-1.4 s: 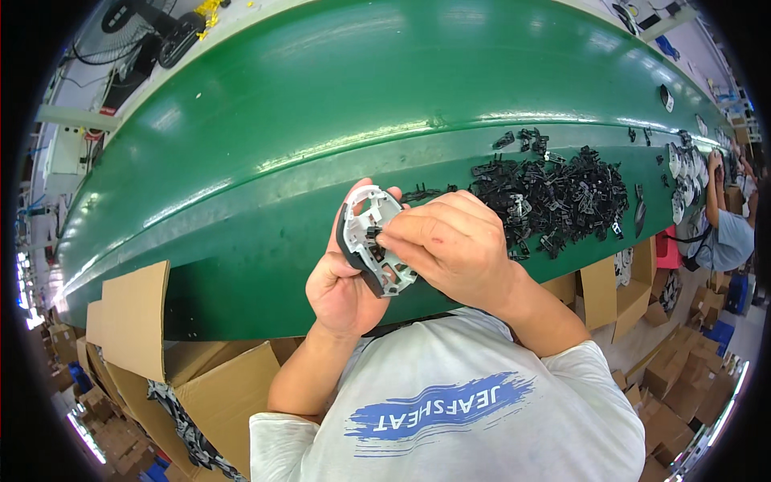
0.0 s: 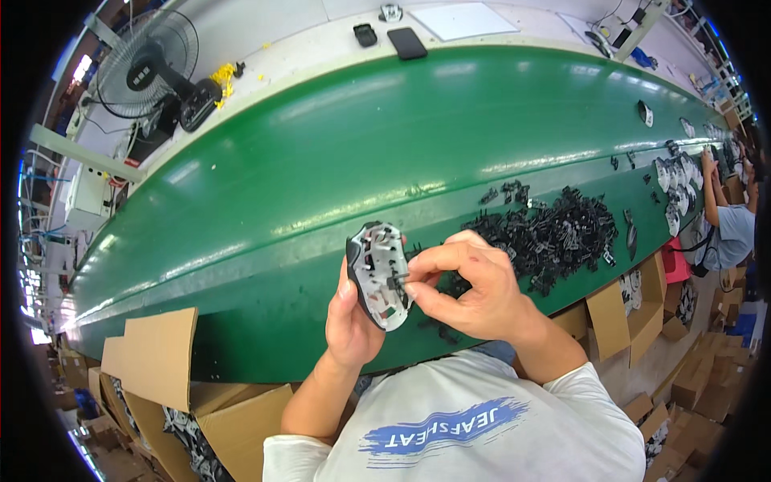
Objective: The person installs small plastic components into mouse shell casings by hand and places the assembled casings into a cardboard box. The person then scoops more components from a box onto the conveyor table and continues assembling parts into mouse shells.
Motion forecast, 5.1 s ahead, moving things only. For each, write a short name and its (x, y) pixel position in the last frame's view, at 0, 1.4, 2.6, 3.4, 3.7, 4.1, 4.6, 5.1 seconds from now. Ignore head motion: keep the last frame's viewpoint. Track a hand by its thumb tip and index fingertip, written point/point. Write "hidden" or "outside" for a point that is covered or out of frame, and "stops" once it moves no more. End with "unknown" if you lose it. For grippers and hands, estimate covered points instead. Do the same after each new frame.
white and black mouse shell: (379, 275) (408, 279) (391, 289) (399, 290) (389, 279) (387, 283) (388, 296) (394, 281)
small black plastic component: (399, 281) (410, 279) hidden hidden hidden (388, 282) (386, 294) (370, 287)
left hand: (340, 282)/(375, 232) (381, 277)/(407, 247) (393, 308)/(381, 260) (394, 284)/(399, 276) (370, 284)/(379, 245) (337, 272)/(380, 237) (344, 292)/(383, 250) (379, 299)/(377, 243)
right hand: (413, 285)/(412, 266) (421, 276)/(431, 274) (395, 287)/(398, 274) (386, 283)/(391, 269) (394, 281)/(396, 269) (425, 290)/(422, 274) (424, 310)/(411, 299) (421, 327)/(400, 306)

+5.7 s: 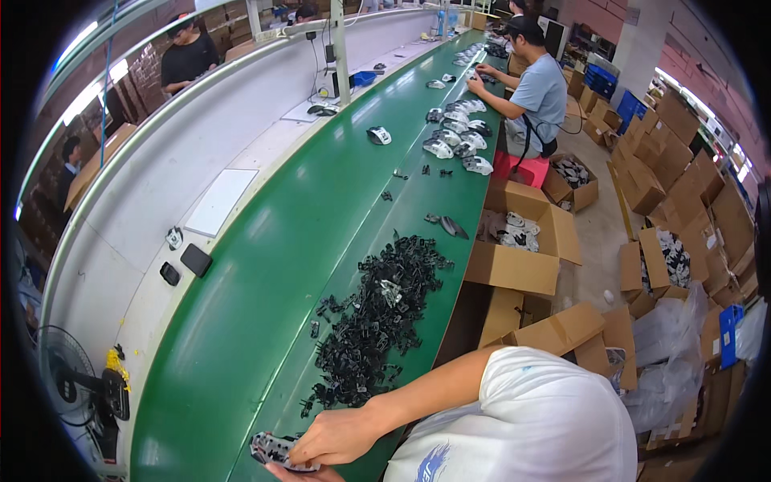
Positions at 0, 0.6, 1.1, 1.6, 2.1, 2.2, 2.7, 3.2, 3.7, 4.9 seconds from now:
white and black mouse shell: (283, 453) outside hidden hidden hidden hidden hidden hidden hidden hidden
small black plastic component: (276, 451) outside hidden hidden hidden hidden hidden hidden hidden hidden
white and black mouse shell: (378, 135) (378, 135) (378, 135) (378, 135) (378, 135) (378, 135) (378, 135) (378, 135) (378, 135) (367, 146)
left hand: (266, 462)/(271, 433) outside unknown
right hand: (319, 464)/(305, 463) (309, 470)/(286, 467) (368, 421)/(337, 415) (341, 385)/(318, 386) (324, 385)/(315, 383) (323, 389)/(315, 387) (320, 406)/(314, 401) (330, 414)/(320, 411) (289, 408)/(286, 402) (358, 148)/(380, 140)

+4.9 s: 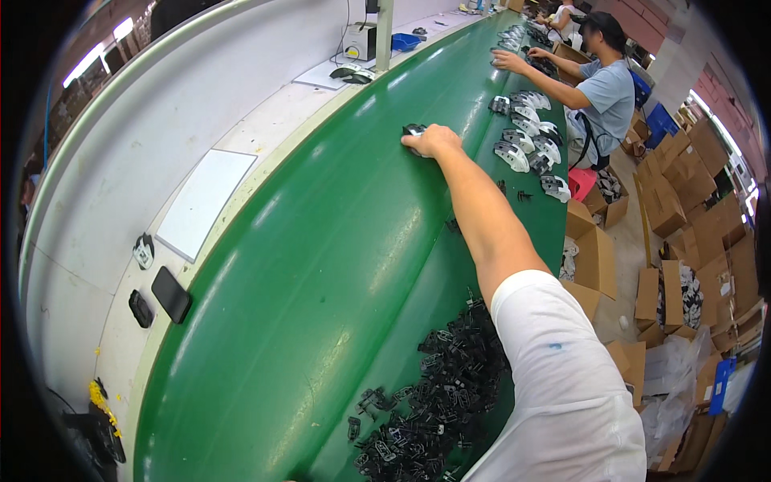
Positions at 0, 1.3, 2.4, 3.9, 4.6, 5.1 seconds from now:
white and black mouse shell: (416, 137) outside outside outside outside outside
left hand: outside outside outside outside outside/(236, 481) outside
right hand: (404, 140)/(431, 130) outside outside outside outside outside

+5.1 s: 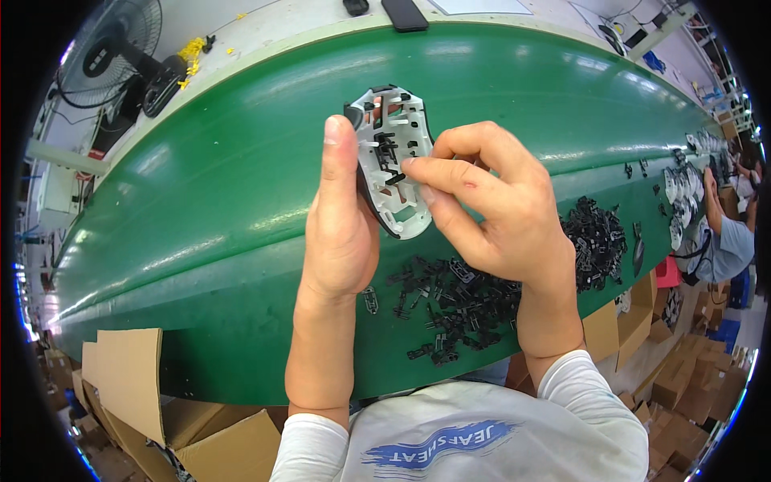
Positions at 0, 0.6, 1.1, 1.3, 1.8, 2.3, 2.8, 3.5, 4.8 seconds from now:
white and black mouse shell: (390, 161) (374, 145) (385, 150) (386, 154) (374, 165) (372, 226) (342, 396) (275, 406) hidden
small black plastic component: (388, 159) (364, 142) (373, 146) (378, 148) (374, 160) (372, 219) (332, 391) (275, 403) hidden
left hand: (320, 124)/(397, 101) (312, 129)/(376, 96) (309, 134)/(374, 103) (315, 135)/(376, 104) (268, 138)/(354, 94) (247, 186)/(345, 129) (264, 373)/(324, 351) (214, 415)/(237, 380) (106, 409)/(100, 397)
right hand: (438, 189)/(416, 162) (421, 205)/(390, 178) (419, 204)/(386, 184) (419, 204)/(390, 185) (444, 171)/(441, 154) (463, 206)/(450, 195) (413, 387)/(367, 395) (446, 381)/(420, 369) (428, 355)/(412, 350)

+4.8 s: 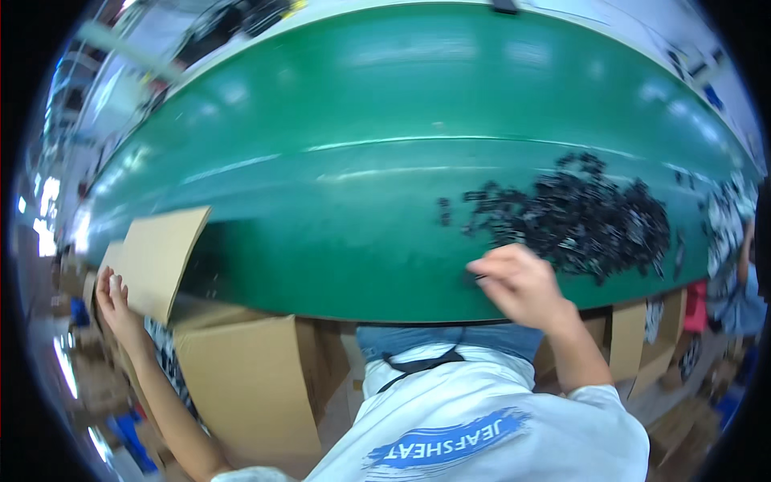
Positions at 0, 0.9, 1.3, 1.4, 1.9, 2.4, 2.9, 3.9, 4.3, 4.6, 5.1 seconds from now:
small black plastic component: (473, 277) hidden hidden hidden (476, 152) (486, 153) (496, 149) stops
left hand: (110, 281)/(109, 271) (439, 122)/(443, 114) (457, 144)/(461, 136) (462, 144)/(466, 137) (468, 142)/(475, 139) (478, 152)/(481, 141) (494, 158)/(495, 140) (489, 150)/(494, 138) (491, 151)/(494, 136) (490, 149)/(493, 133) (491, 151)/(494, 139)
right hand: (486, 284)/(474, 269) (479, 194)/(466, 168) (471, 213)/(468, 201) (477, 204)/(475, 194) (489, 162)/(490, 150) (496, 157)/(497, 143) (504, 154)/(499, 138) (501, 157)/(498, 148) (502, 155)/(500, 137) (501, 157)/(498, 134) (502, 155)/(503, 144)

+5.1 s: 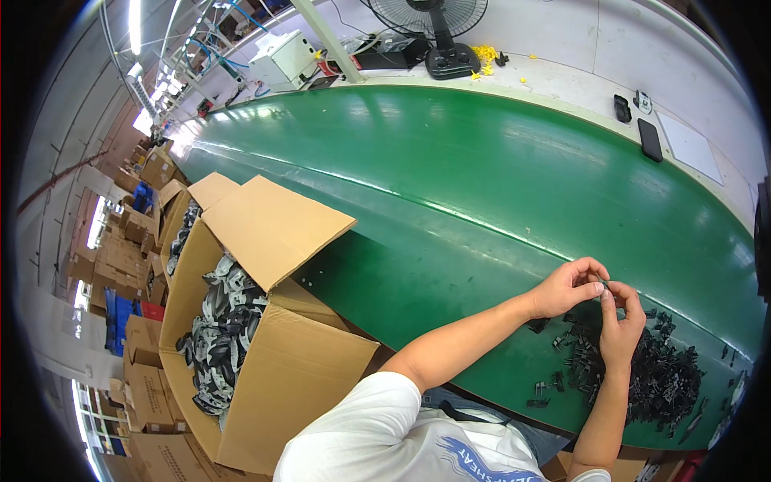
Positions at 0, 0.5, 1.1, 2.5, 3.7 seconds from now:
small black plastic component: (604, 286) (608, 289) (604, 291) (586, 280) (581, 274)
left hand: (600, 288)/(605, 279) (601, 295)/(608, 281) (598, 298)/(605, 286) (578, 284)/(582, 272) (581, 275)/(584, 272)
right hand: (606, 294)/(610, 284) (610, 295)/(619, 279) (609, 296)/(611, 287) (600, 293)/(601, 279) (676, 259)/(677, 248)

